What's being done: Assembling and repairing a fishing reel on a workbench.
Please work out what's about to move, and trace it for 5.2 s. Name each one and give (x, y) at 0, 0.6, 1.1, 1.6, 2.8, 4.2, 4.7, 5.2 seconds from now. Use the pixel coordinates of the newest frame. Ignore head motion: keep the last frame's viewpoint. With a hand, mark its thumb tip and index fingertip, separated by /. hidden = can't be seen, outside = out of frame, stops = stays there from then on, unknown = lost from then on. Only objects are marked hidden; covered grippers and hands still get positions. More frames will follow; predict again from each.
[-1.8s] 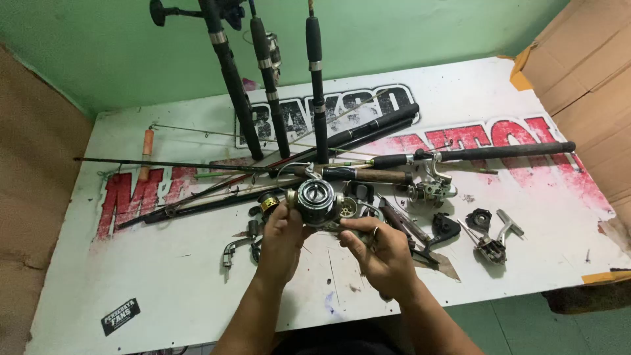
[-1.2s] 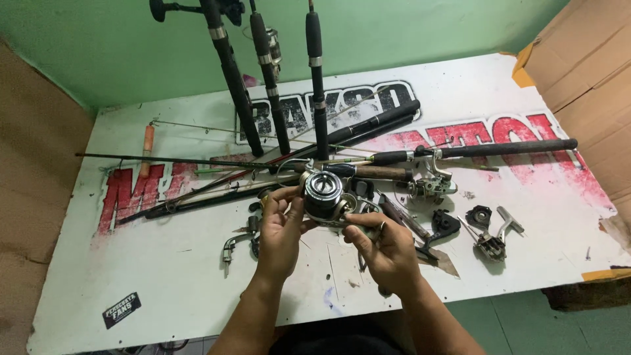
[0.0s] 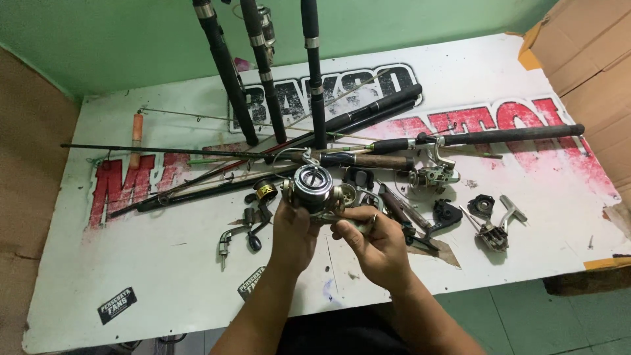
silver and black spinning reel: (314, 191) (282, 201) (275, 212) (286, 217) (298, 224) (289, 225) (287, 229) (282, 227)
silver reel crank handle: (370, 196) (370, 196) (370, 196) (370, 196) (370, 196) (364, 207) (367, 212) (379, 202)
left hand: (304, 204)/(304, 186) (281, 207)/(268, 191) (268, 223)/(265, 207) (277, 225)/(276, 206) (289, 230)/(293, 217) (280, 234)/(283, 213) (277, 239)/(282, 220) (263, 234)/(284, 222)
right hand: (340, 225)/(338, 214) (356, 233)/(354, 202) (400, 205)/(402, 193) (401, 200)/(400, 192) (388, 200)/(386, 193) (369, 220)/(365, 212) (370, 228)/(374, 217) (379, 211)/(382, 201)

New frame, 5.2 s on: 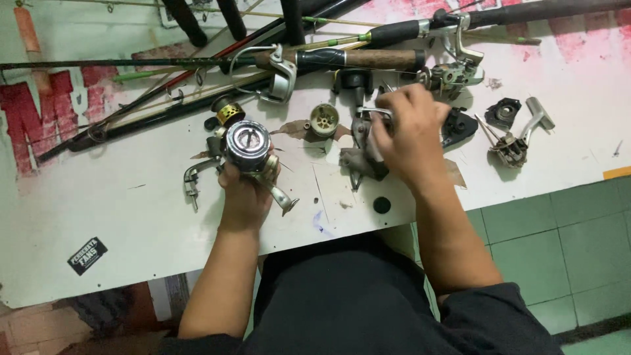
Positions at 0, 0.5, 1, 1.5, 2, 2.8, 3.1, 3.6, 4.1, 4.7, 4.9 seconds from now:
silver and black spinning reel: (247, 148) (248, 151) (231, 153) (178, 164) (204, 163) (210, 165) (204, 167) (207, 168) (214, 167) (184, 161) (154, 167)
cream metal spool: (323, 119) (336, 102) (320, 135) (300, 152) stops
grey-brown cloth rag: (363, 159) (363, 159) (363, 159) (363, 159) (363, 159) (376, 159) (409, 146) (388, 62) (357, 67) stops
left hand: (222, 163)/(250, 140) (230, 167)/(244, 147) (206, 175)/(237, 143) (159, 191)/(191, 145) (185, 187)/(229, 154) (191, 190)/(220, 150) (183, 197)/(213, 148) (195, 192)/(222, 147) (195, 198)/(224, 145) (166, 191)/(198, 140) (146, 197)/(174, 147)
right hand: (373, 118)/(377, 104) (333, 120)/(332, 85) (314, 149)/(308, 118) (332, 147)/(330, 121) (390, 122)/(378, 109) (395, 149)/(400, 133) (434, 122)/(435, 112) (430, 96)/(459, 44) (407, 136)/(408, 112) (379, 131)/(377, 116) (383, 130)/(381, 109)

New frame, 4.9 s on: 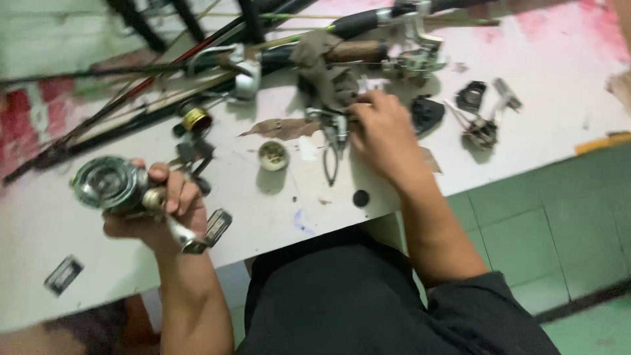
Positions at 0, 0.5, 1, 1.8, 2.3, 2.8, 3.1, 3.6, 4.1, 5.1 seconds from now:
silver and black spinning reel: (116, 187) (109, 208) (110, 214) (206, 171) (212, 172) (227, 144) (245, 143) (254, 160) (252, 163) (262, 143)
cream metal spool: (272, 156) (272, 156) (268, 146) (256, 162) (256, 162) (256, 162) hidden hidden hidden hidden
small round drag knob: (353, 126) (353, 126) (353, 126) (353, 126) (356, 111) (342, 101) (319, 130) (296, 145) (289, 152) (295, 164)
left hand: (110, 219)/(137, 165) (88, 237)/(125, 184) (89, 239)/(131, 192) (184, 188)/(220, 161) (183, 186)/(232, 169) (188, 161)/(239, 143) (223, 164)/(235, 120) (255, 187)/(241, 138) (248, 193)/(233, 142) (277, 163)/(256, 120)
right hand: (356, 128)/(352, 107) (274, 173)/(256, 137) (273, 157)/(252, 124) (362, 116)/(360, 107) (356, 118)/(356, 105) (362, 108)/(345, 86) (331, 145)/(325, 113) (311, 163)/(301, 126) (300, 172)/(289, 140) (292, 184)/(271, 138)

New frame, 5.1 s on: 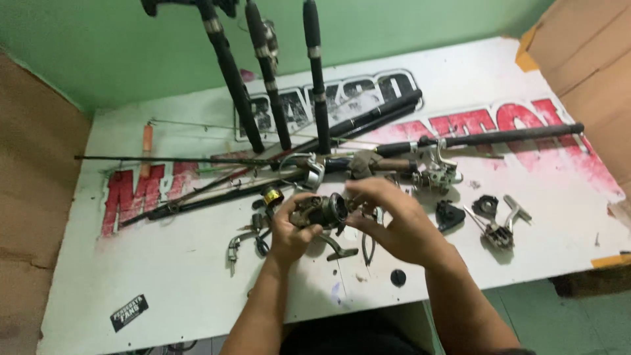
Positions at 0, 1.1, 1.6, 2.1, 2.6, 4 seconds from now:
small round drag knob: (353, 204) (342, 209) (340, 205) (338, 211) stops
left hand: (329, 228)/(320, 197) (318, 230)/(321, 203) (315, 223)/(317, 198) (315, 230)/(316, 202) (316, 229)/(318, 202) (321, 224)/(319, 200)
right hand: (348, 219)/(343, 186) (346, 222)/(338, 194) (341, 211)/(343, 197) (345, 224)/(338, 192) (345, 219)/(340, 200) (344, 216)/(341, 198)

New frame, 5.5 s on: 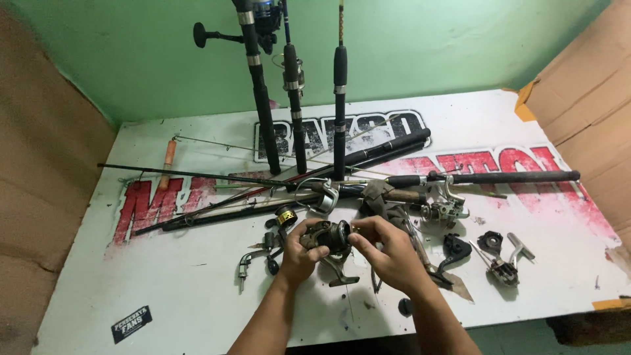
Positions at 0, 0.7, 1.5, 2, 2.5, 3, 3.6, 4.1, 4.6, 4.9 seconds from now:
right hand: (353, 240)/(350, 226) (353, 240)/(355, 233) (355, 242)/(353, 226) (356, 245)/(350, 226) (349, 239)/(352, 228) (353, 246)/(345, 222) (355, 253)/(352, 221) (352, 249)/(350, 231) (358, 243)/(354, 236) (356, 245)/(356, 237)

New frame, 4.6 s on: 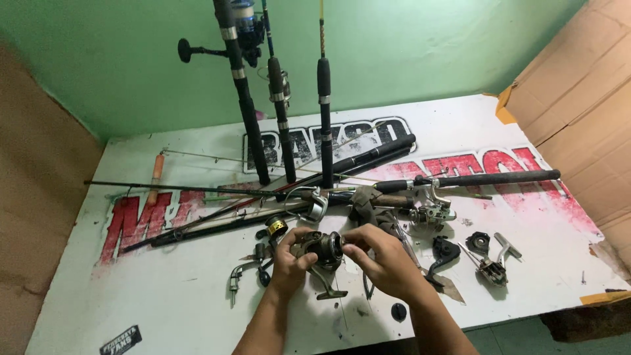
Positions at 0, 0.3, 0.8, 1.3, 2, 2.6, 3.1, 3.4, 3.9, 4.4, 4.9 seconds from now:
right hand: (347, 249)/(344, 243) (345, 252)/(345, 243) (349, 258)/(341, 231) (346, 252)/(349, 245) (349, 255)/(344, 242) (348, 261)/(340, 239) (343, 252)/(349, 248) (340, 252)/(343, 240) (344, 257)/(344, 230) (347, 259)/(339, 239) (340, 254)/(347, 250)

